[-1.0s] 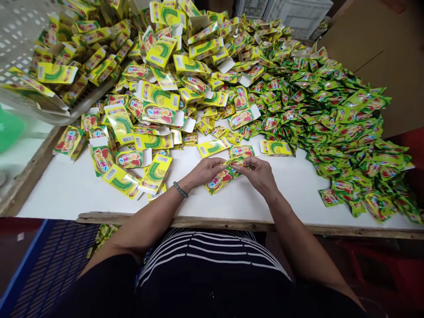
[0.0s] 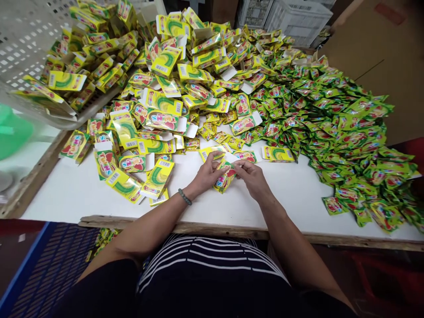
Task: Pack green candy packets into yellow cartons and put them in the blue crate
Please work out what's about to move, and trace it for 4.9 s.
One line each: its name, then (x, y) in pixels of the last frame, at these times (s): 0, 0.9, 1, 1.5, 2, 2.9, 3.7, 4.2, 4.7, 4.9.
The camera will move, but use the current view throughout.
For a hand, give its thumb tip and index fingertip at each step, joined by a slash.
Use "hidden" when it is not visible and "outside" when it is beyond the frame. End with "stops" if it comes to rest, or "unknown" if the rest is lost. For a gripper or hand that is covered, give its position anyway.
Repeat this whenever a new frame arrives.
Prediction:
yellow candy carton: (225, 178) (221, 178) (220, 179) (222, 179) (221, 180) (218, 205) stops
yellow candy carton: (245, 156) (245, 156) (245, 156) (245, 156) (245, 156) (226, 170) (215, 170) (214, 165) (219, 166) (224, 169)
green candy packet: hidden hidden hidden hidden hidden hidden (251, 143) (244, 156) (245, 155) (241, 158)
small yellow sachet: hidden hidden hidden hidden hidden hidden (235, 146) (233, 158) (233, 162) (236, 167)
left hand: (232, 168)/(224, 155) (227, 164)/(218, 159) (227, 165)/(218, 160) (230, 166)/(224, 160) (228, 166)/(225, 160) (229, 181)/(225, 160) (224, 182)/(213, 164) (219, 179)/(211, 160) (221, 177)/(221, 158) (225, 180)/(224, 161)
right hand: (234, 166)/(232, 167) (229, 167)/(227, 161) (229, 167)/(225, 165) (233, 169)/(231, 169) (231, 172)/(225, 168) (227, 177)/(224, 159) (245, 135)/(255, 140) (238, 156)/(243, 156) (241, 154)/(246, 152) (234, 157)/(240, 156)

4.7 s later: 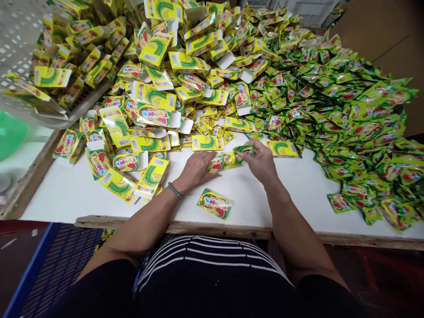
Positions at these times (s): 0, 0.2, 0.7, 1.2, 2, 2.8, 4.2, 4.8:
green candy packet: (243, 152) (239, 155) (234, 155) (235, 153) (231, 157) (229, 153) hidden hidden
left hand: (218, 175)/(218, 155) (223, 178)/(221, 158) (220, 174)/(219, 154) (219, 171)/(221, 152) (219, 173)/(222, 154) (227, 162)/(222, 159) (230, 173)/(222, 168) (222, 157)/(212, 142)
right hand: (238, 151)/(244, 148) (231, 154)/(237, 153) (229, 154)/(231, 155) (232, 151)/(236, 152) (229, 155)/(230, 156) (229, 152)/(231, 147) (222, 158)/(230, 142) (222, 155)/(222, 154)

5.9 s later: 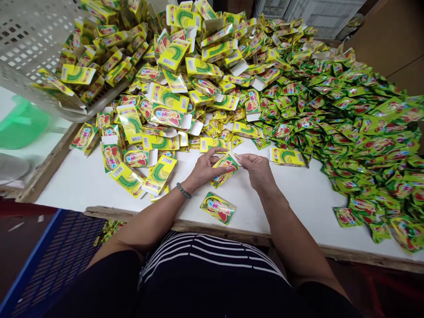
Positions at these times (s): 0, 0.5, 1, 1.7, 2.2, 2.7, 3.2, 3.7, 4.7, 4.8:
yellow candy carton: (225, 170) (224, 171) (220, 174) (217, 200) stops
yellow candy carton: (215, 145) (215, 145) (215, 145) (218, 149) (210, 159) (217, 162) (224, 160) stops
green candy packet: hidden hidden hidden hidden hidden hidden (264, 138) (247, 150) (241, 157) (246, 155)
left hand: (234, 170)/(227, 153) (233, 167)/(228, 153) (228, 162)/(224, 151) (215, 158)/(215, 145) (214, 156)/(210, 152) (221, 156)/(219, 155) (225, 156)/(221, 156) (221, 156)/(217, 155) (225, 157)/(223, 155) (225, 156)/(222, 155)
right hand: (235, 157)/(235, 159) (233, 159)/(231, 159) (227, 168)/(225, 163) (233, 147)/(230, 140) (235, 158)/(229, 149) (236, 157)/(237, 159) (257, 141)/(259, 135) (251, 162)/(246, 152) (239, 153)/(241, 154) (242, 151)/(247, 145)

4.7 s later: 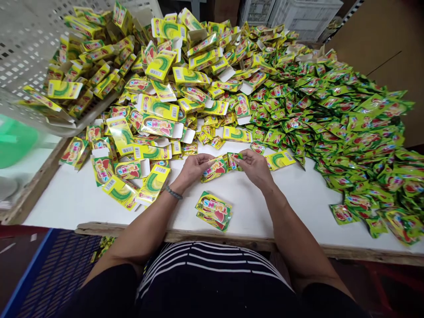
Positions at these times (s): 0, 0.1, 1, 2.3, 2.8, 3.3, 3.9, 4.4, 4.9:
yellow candy carton: (215, 169) (216, 168) (217, 175) (220, 173) (214, 173) (211, 216) stops
green candy packet: (235, 162) (240, 160) (224, 164) hidden hidden hidden hidden hidden hidden
green candy packet: (258, 148) (258, 148) (258, 148) (258, 148) (258, 148) (255, 145) (239, 165) (249, 159) (248, 160)
small yellow sachet: hidden hidden hidden hidden hidden hidden (220, 146) (228, 158) hidden
left hand: (218, 163)/(217, 161) (218, 163)/(216, 161) (226, 170)/(222, 164) (228, 168)/(218, 157) (221, 160)/(216, 155) (224, 178)/(225, 177) (220, 148)/(217, 140) (231, 152)/(225, 152) (244, 143)/(238, 146)
right hand: (232, 158)/(235, 158) (236, 156)/(241, 149) (227, 162)/(226, 161) (226, 160)/(224, 160) (224, 165)/(218, 159) (256, 146)/(253, 145) (236, 166)/(239, 160) (245, 155)/(247, 155) (243, 158)/(246, 160)

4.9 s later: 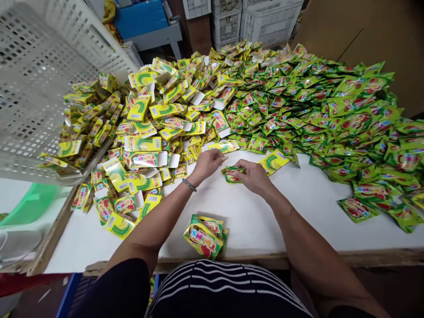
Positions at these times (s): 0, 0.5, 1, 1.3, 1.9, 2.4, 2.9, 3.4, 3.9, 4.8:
yellow candy carton: (224, 148) (218, 154) (212, 187) (214, 190) (219, 193) (218, 188) (217, 190) (211, 186) (215, 188) (209, 209)
green candy packet: (233, 174) (244, 160) (233, 177) (228, 175) (227, 183) hidden hidden hidden hidden hidden
left hand: (228, 157)/(224, 160) (223, 159)/(218, 156) (219, 185)/(216, 181) (219, 186)/(217, 183) (224, 193)/(222, 185) (223, 193)/(222, 182) (223, 189)/(220, 180) (211, 179)/(208, 171) (217, 184)/(207, 173) (215, 200)/(213, 193)
right hand: (229, 172)/(234, 173) (242, 158)/(246, 159) (230, 173)/(234, 172) (229, 172)/(231, 170) (227, 183)/(226, 176) (223, 175)/(228, 163) (220, 180)/(220, 166) (215, 180)/(214, 180) (216, 179)/(217, 179) (224, 168)/(219, 171)

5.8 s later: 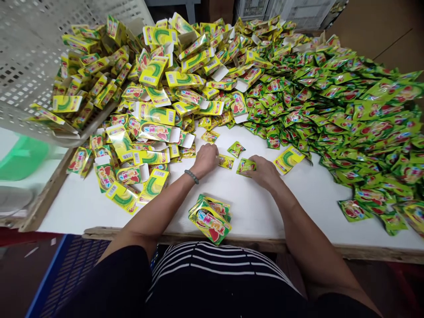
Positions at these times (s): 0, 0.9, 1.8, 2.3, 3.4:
yellow candy carton: hidden hidden (213, 155) (212, 169) (225, 176)
green candy packet: (246, 166) (235, 168) (257, 153) (255, 155) (238, 162)
small yellow sachet: (226, 162) (227, 171) (242, 154) (241, 156) hidden
left hand: (222, 161)/(217, 156) (214, 172)/(211, 166) (218, 161)/(217, 157) (198, 157)/(196, 153) (234, 175)/(228, 170)
right hand: (244, 172)/(247, 164) (232, 169)/(234, 165) (248, 156)/(255, 151) (249, 155)/(253, 152) (237, 166)/(232, 158)

